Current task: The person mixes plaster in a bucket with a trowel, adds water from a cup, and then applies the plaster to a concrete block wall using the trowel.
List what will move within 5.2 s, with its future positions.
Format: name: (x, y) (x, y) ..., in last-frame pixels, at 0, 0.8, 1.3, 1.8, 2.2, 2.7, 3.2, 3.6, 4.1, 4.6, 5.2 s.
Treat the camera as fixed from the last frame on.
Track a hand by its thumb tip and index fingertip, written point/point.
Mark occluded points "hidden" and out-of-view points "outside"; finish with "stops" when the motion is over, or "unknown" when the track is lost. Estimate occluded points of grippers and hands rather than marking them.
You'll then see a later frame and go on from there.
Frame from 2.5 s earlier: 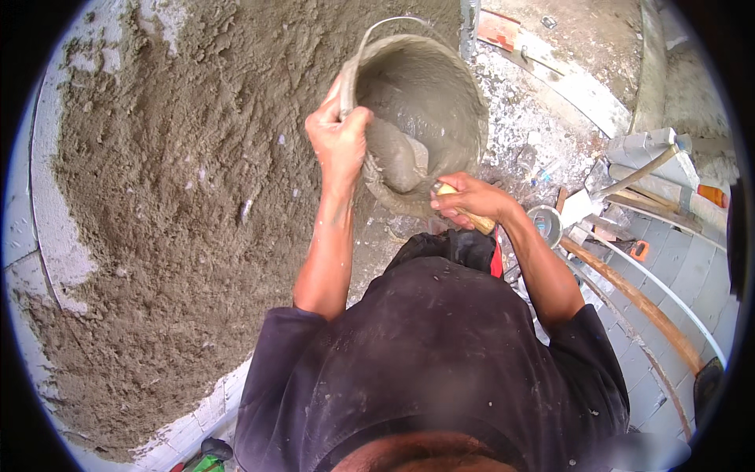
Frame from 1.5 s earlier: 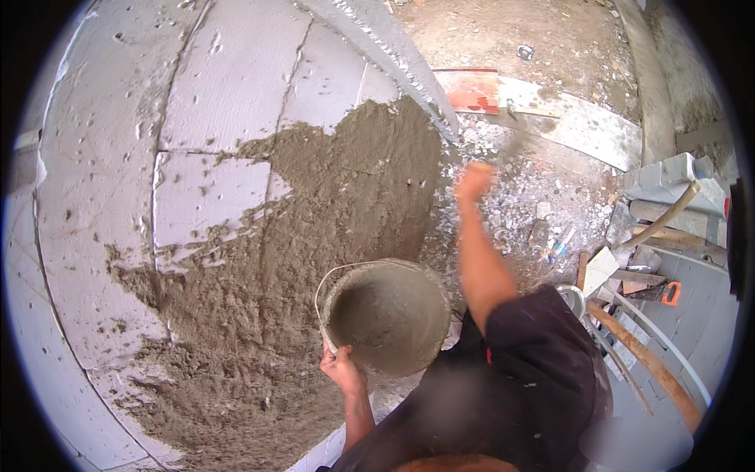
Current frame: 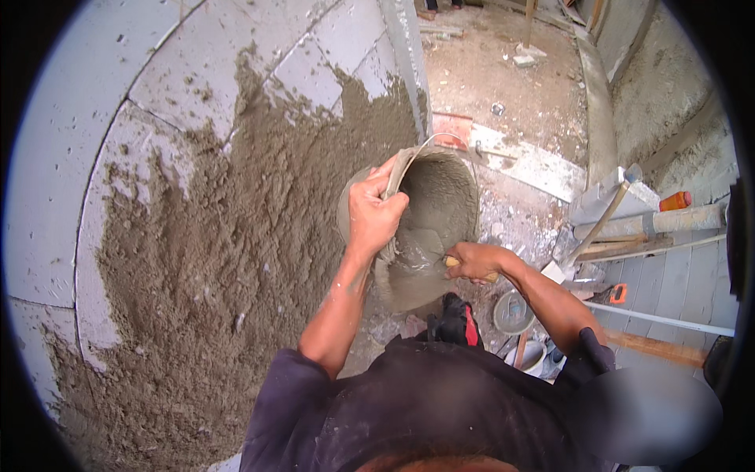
mortar-coated bucket with wire handle: (422, 224) (399, 226) (381, 251) (374, 266) (396, 248) (390, 271) (407, 276) (392, 277) (379, 273) (363, 308) (371, 289)
trowel with yellow wooden handle: (434, 256) (438, 239) (570, 184) (374, 128) (418, 230) (408, 273) (438, 275) (385, 311) (443, 274) (564, 178) (409, 277)
left hand: (400, 200)/(410, 174) (357, 228)/(349, 206) (340, 263)/(334, 243) (340, 284)/(331, 267) (367, 253)/(358, 229) (354, 255)/(359, 234) (382, 251)/(387, 233) (355, 260)/(354, 260) (339, 280)/(324, 255) (330, 327)/(317, 308) (340, 307)/(327, 289)
right hand: (448, 275)/(457, 274) (437, 265)/(440, 264) (539, 176)/(540, 181) (357, 169)/(366, 159) (439, 250)/(435, 242) (429, 282)/(427, 273) (452, 280)/(457, 276) (397, 333)/(405, 331) (447, 296)/(450, 301) (530, 167)/(532, 173) (421, 286)/(416, 272)

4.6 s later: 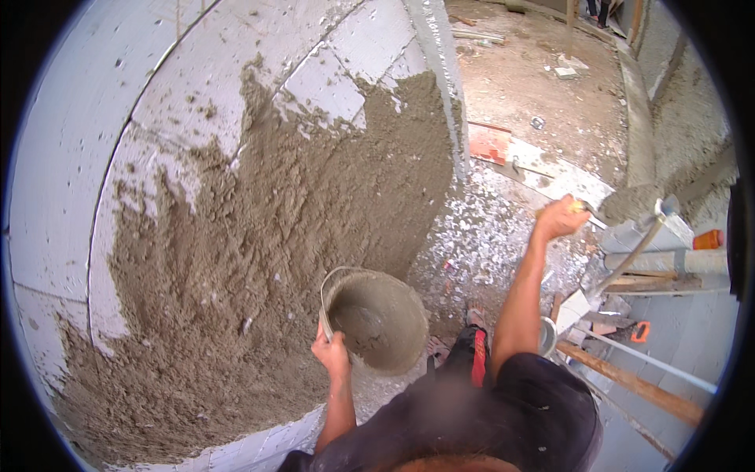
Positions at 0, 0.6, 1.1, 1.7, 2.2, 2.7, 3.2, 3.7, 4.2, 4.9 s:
mortar-coated bucket with wire handle: (376, 321) (386, 304) (400, 305) (388, 321) (378, 352) (380, 304) (389, 292) (395, 306) (401, 285) (402, 288)
trowel with yellow wooden handle: (603, 210) (424, 299) (428, 322) (406, 331) (402, 345) (392, 341) (586, 248) (458, 92) (438, 266) (410, 288)
left hand: (340, 335)/(330, 314) (352, 318)/(342, 298) (357, 292)/(358, 265) (350, 301)/(359, 284) (360, 320)/(357, 315) (331, 302)/(323, 270) (354, 301)/(349, 286) (361, 327)/(350, 310) (371, 307)/(357, 288) (348, 273)/(353, 251)
right hand: (568, 194)/(570, 200) (435, 310)/(432, 295) (450, 330)/(441, 308) (433, 343)/(431, 332) (410, 366)/(423, 363) (399, 362)/(405, 365) (567, 261)/(565, 259) (433, 115)/(437, 116) (457, 275)/(449, 261) (450, 316)/(436, 296)

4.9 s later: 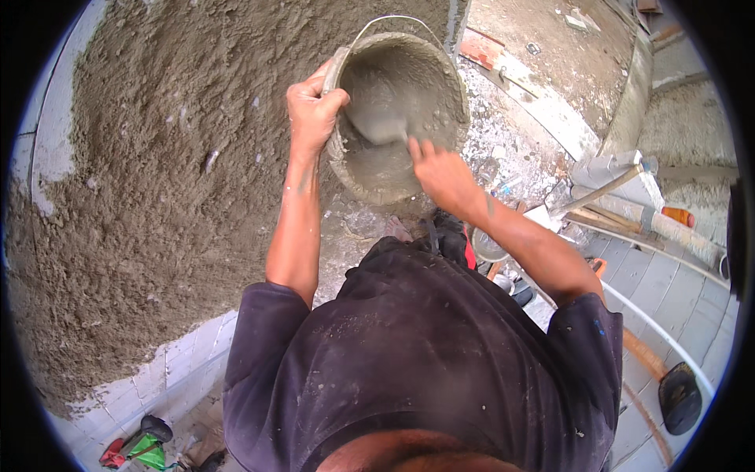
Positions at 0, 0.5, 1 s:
mortar-coated bucket with wire handle: (396, 117) (394, 145) (373, 120)
trowel with yellow wooden handle: (395, 131) (388, 191) (378, 173)
left hand: (339, 93)/(347, 74) (390, 102)/(404, 87) (318, 110)/(316, 80)
right hand: (435, 165)/(422, 143) (406, 211)/(409, 205) (398, 210)/(387, 202)

